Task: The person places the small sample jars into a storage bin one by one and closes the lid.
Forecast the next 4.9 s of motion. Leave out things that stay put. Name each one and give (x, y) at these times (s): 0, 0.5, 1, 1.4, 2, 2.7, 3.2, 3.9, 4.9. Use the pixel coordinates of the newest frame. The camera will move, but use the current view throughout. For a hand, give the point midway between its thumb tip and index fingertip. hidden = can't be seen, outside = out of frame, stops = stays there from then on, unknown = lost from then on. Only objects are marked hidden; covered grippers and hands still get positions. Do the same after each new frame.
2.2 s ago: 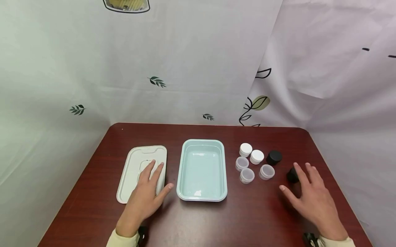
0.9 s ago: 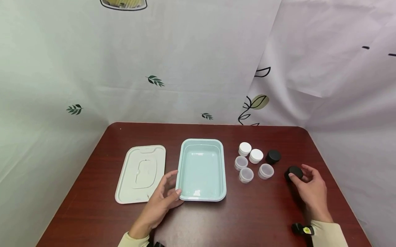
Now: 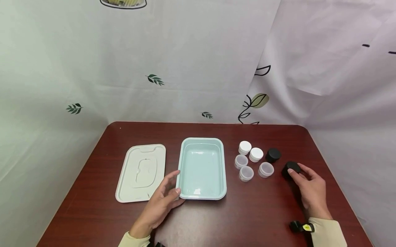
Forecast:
small black jar: (291, 170) (284, 158) (248, 146) (216, 147) (198, 150) (192, 154) stops
right hand: (294, 168) (287, 156) (249, 145) (215, 147) (195, 150) (190, 154) (189, 155) (194, 148) (260, 144)

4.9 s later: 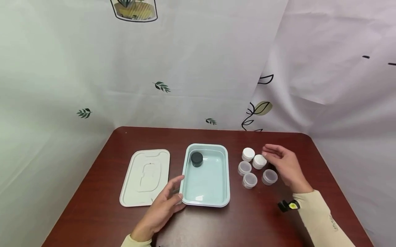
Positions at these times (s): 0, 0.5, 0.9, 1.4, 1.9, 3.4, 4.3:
small black jar: (276, 163) (276, 163) (277, 163) (277, 161) (272, 147) (199, 160) (194, 170)
right hand: (263, 150) (282, 156) (277, 160) (278, 158) (273, 145) (195, 160) (190, 171)

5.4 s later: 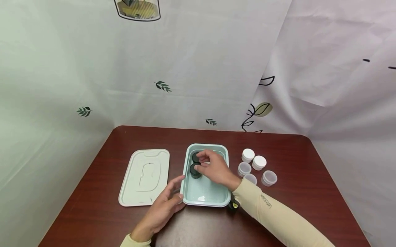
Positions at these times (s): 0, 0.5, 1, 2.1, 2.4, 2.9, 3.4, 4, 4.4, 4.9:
small translucent jar: (269, 178) (269, 178) (269, 178) (269, 178) (270, 177) (269, 178) (271, 173) (258, 166) (236, 163) (214, 169)
right hand: (193, 163) (209, 158) (244, 161) (274, 173) (270, 176) (268, 177) (270, 172) (256, 166) (233, 163) (211, 169)

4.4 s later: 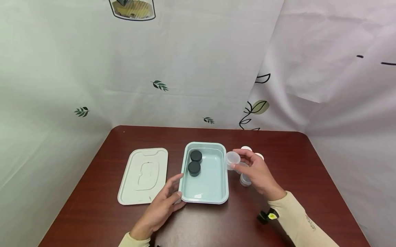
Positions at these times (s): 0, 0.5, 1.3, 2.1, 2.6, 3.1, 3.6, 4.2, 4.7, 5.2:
small translucent jar: (233, 161) (211, 166) (197, 173) (194, 179) stops
right hand: (230, 160) (208, 167) (192, 175) (189, 182) (189, 182) (188, 181) (194, 171) (228, 159) (247, 165) (246, 174)

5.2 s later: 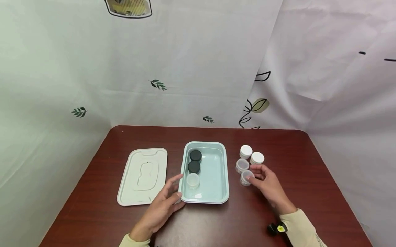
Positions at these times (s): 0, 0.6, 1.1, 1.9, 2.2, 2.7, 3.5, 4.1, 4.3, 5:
small translucent jar: (247, 178) (247, 178) (249, 178) (246, 168) (235, 166) (215, 170) (199, 184) (197, 188) (196, 189) (194, 191)
right hand: (246, 174) (244, 178) (248, 177) (245, 166) (233, 166) (213, 171) (196, 187) (196, 191) (195, 192) (192, 195)

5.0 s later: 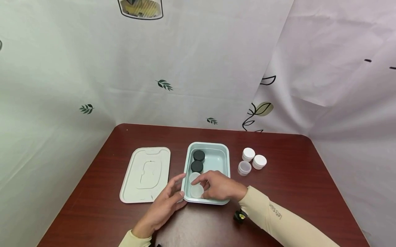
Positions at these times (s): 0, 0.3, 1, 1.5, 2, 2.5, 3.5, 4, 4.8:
small translucent jar: (244, 168) (244, 168) (244, 168) (244, 168) (244, 168) (244, 168) (244, 170) (244, 170) (242, 158)
right hand: (194, 195) (194, 196) (196, 188) (202, 177) (223, 160) (242, 158) (243, 169) (242, 169) (241, 157)

